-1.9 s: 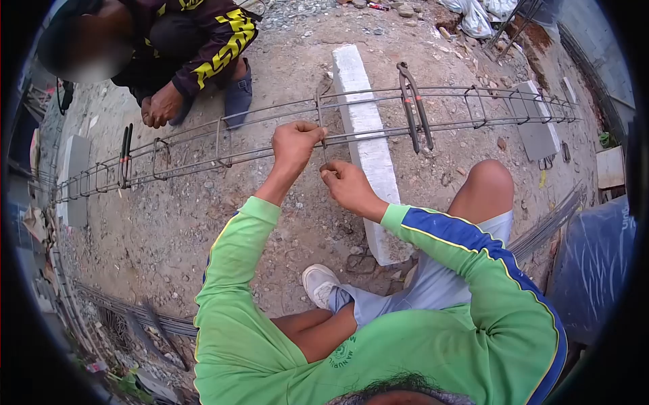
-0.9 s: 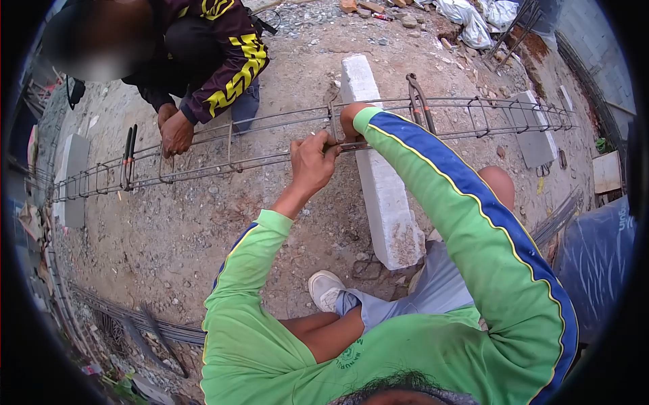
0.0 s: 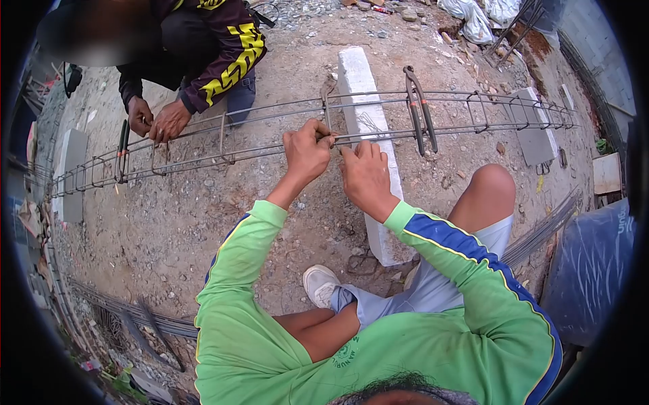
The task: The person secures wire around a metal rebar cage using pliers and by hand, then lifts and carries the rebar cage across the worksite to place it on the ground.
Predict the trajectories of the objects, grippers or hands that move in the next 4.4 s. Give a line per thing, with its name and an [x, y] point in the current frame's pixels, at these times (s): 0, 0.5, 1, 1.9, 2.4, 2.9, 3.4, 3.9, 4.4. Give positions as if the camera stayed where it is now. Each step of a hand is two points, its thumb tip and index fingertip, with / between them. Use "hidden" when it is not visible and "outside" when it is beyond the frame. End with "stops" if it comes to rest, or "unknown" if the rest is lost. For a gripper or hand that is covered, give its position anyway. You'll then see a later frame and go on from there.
black pliers with orange bands: [419, 107] [419, 107] [419, 107] [419, 107] [416, 101] [390, 164] [369, 166] [367, 167] [370, 202]
thin tie wire: [350, 137] [334, 154] [328, 156] [324, 155] [350, 166] [350, 166] [351, 163] [347, 165] hidden
left hand: [331, 137]/[328, 136] [327, 145]/[327, 141] [322, 139]/[326, 125] [324, 132]/[322, 121] [333, 124]/[315, 143] [337, 126]/[322, 138] [336, 126]/[323, 134] [336, 128]/[324, 135] [368, 195]/[384, 182]
right hand: [345, 162]/[348, 145] [336, 164]/[328, 164] [335, 167]/[333, 166] [324, 158]/[322, 173] [399, 133]/[428, 104] [397, 197]/[379, 178] [384, 197]/[381, 180] [383, 194]/[382, 181] [368, 199]/[365, 215]

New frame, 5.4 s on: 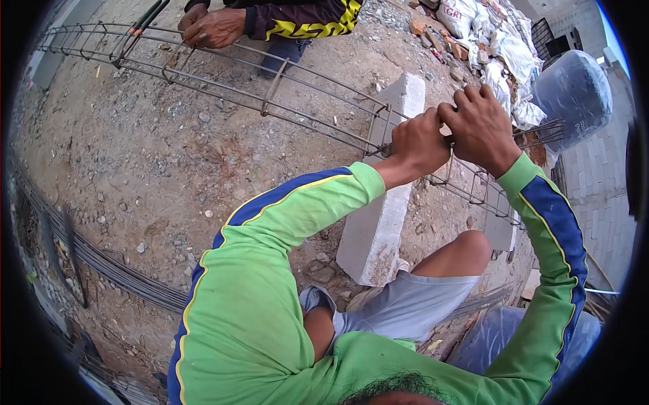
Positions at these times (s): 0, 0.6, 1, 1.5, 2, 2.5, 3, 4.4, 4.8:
black pliers with orange bands: [446, 139] [425, 128] [429, 141] [428, 139] [418, 136] [415, 123] [422, 178] [361, 206] [366, 206]
thin tie wire: hidden [398, 158] [396, 164] [398, 163] [401, 161] [388, 156] [389, 169] hidden hidden
left hand: [442, 135]/[437, 122] [395, 138]/[387, 120] [366, 143]/[378, 163] [369, 147]/[377, 165] [369, 148]/[363, 162] [371, 147]/[362, 159] [366, 155]/[360, 175] [380, 173]/[368, 179] [390, 175]/[376, 181]
right hand: [455, 127]/[454, 114] [455, 117]/[450, 106] [461, 137]/[459, 125] [450, 125]/[457, 122] [438, 115]/[446, 113] [445, 100]/[437, 95] [449, 198]/[447, 191] [326, 218]/[331, 208] [331, 213]/[339, 212]

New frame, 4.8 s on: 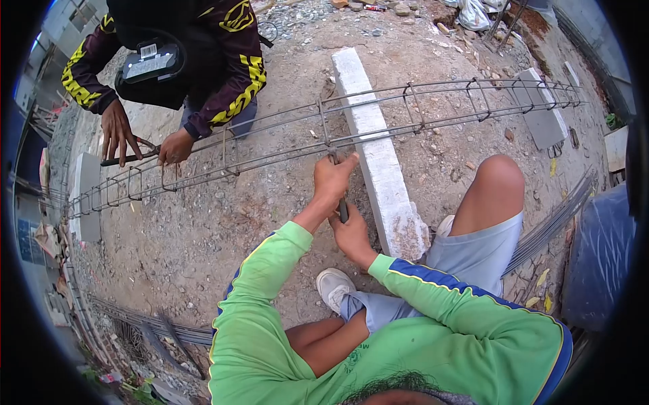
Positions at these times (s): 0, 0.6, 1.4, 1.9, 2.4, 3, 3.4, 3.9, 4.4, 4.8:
black pliers with orange bands: [341, 197] [351, 198] [351, 196] [351, 195] [352, 191] [357, 215] [336, 189] [386, 97] [374, 111] [374, 111]
thin tie wire: hidden [354, 180] [361, 181] [342, 167] [343, 165] [345, 162] [346, 159] [343, 148] [341, 138] [338, 126]
left hand: [355, 156]/[348, 169] [352, 162]/[356, 167] [355, 149]/[359, 157] [349, 149]/[356, 162] [353, 153]/[362, 162] [381, 165]/[374, 173] [322, 119]/[339, 107] [312, 156]/[319, 154] [318, 112]/[324, 111] [319, 107]/[324, 103]
right hand: [329, 216]/[339, 210] [347, 222]/[359, 212] [358, 222]/[356, 226] [379, 200]/[353, 217] [354, 221]/[378, 195] [347, 235]/[361, 217] [362, 199]/[342, 205] [396, 125]/[401, 112] [357, 144]/[359, 122] [369, 137]/[361, 135]

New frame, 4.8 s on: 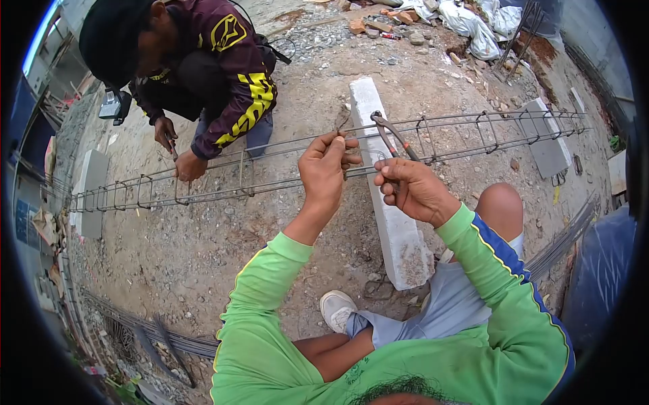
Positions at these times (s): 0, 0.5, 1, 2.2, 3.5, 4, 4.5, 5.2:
thin tie wire: [357, 157] [354, 154] [357, 140] [327, 171] [350, 168] [343, 197] [312, 194] [279, 233]
left hand: [341, 138]/[345, 134] [322, 133]/[326, 130] [320, 132]/[321, 130] [294, 129]/[296, 127] [322, 137]/[324, 135] [321, 151]/[331, 152] [307, 150]/[318, 156] [245, 189]/[240, 193]
right hand: [386, 169]/[378, 167] [384, 186]/[385, 178] [403, 151]/[397, 154] [380, 207]/[365, 198] [379, 187]/[365, 186] [357, 218]/[348, 218] [315, 208]/[307, 207] [280, 249]/[280, 247]

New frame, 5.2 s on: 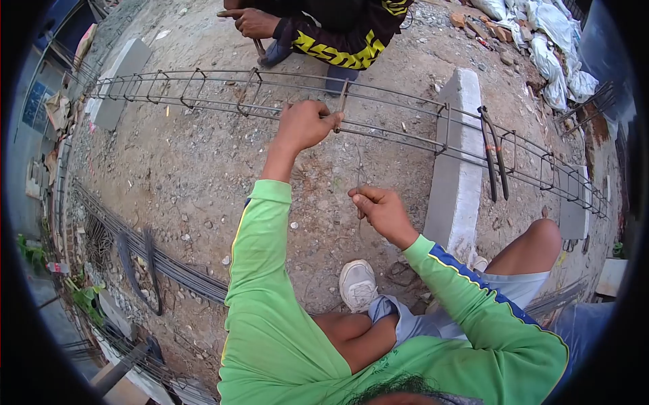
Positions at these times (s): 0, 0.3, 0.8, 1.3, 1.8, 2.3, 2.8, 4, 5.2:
thin tie wire: [358, 182] [358, 181] [333, 165] [321, 151] [329, 141] [345, 105] [350, 125] [336, 123] [326, 125]
left hand: [340, 120]/[326, 123] [339, 115]/[326, 119] [343, 113]/[329, 118] [341, 114]/[329, 111] [342, 112]/[333, 111] [335, 110]/[328, 109] [340, 117]/[333, 112] [337, 113]/[333, 111] [318, 123]/[329, 119]
right hand: [355, 199]/[351, 197] [354, 195]/[350, 193] [328, 175]/[325, 174] [320, 149]/[318, 144] [323, 152]/[321, 152] [351, 105]/[354, 109] [360, 127]/[368, 124] [345, 138]/[345, 139] [322, 135]/[330, 141]

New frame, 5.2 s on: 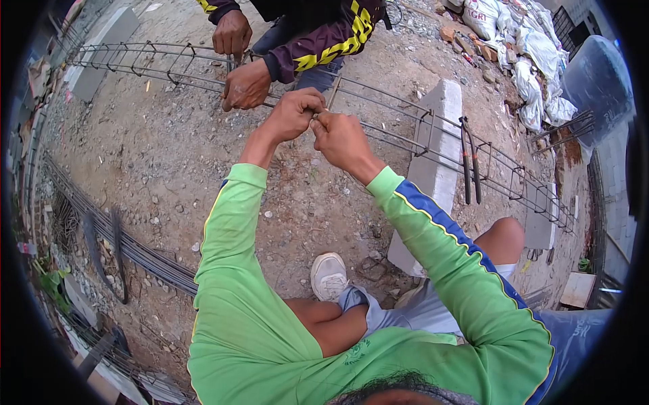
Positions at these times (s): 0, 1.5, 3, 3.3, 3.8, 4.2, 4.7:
black pliers with orange bands: [471, 159] [470, 160] [330, 153] [333, 155] [352, 136] [340, 138] [341, 131]
left hand: [310, 113]/[322, 110] [332, 102]/[313, 110] [332, 97]/[320, 99] [331, 102]/[321, 101] stops
right hand: [314, 124]/[320, 132] [461, 186]/[458, 175] [356, 163]/[360, 156] [363, 154]/[360, 164] [388, 160]/[391, 136] [374, 131]/[378, 153] [395, 153]/[398, 114]

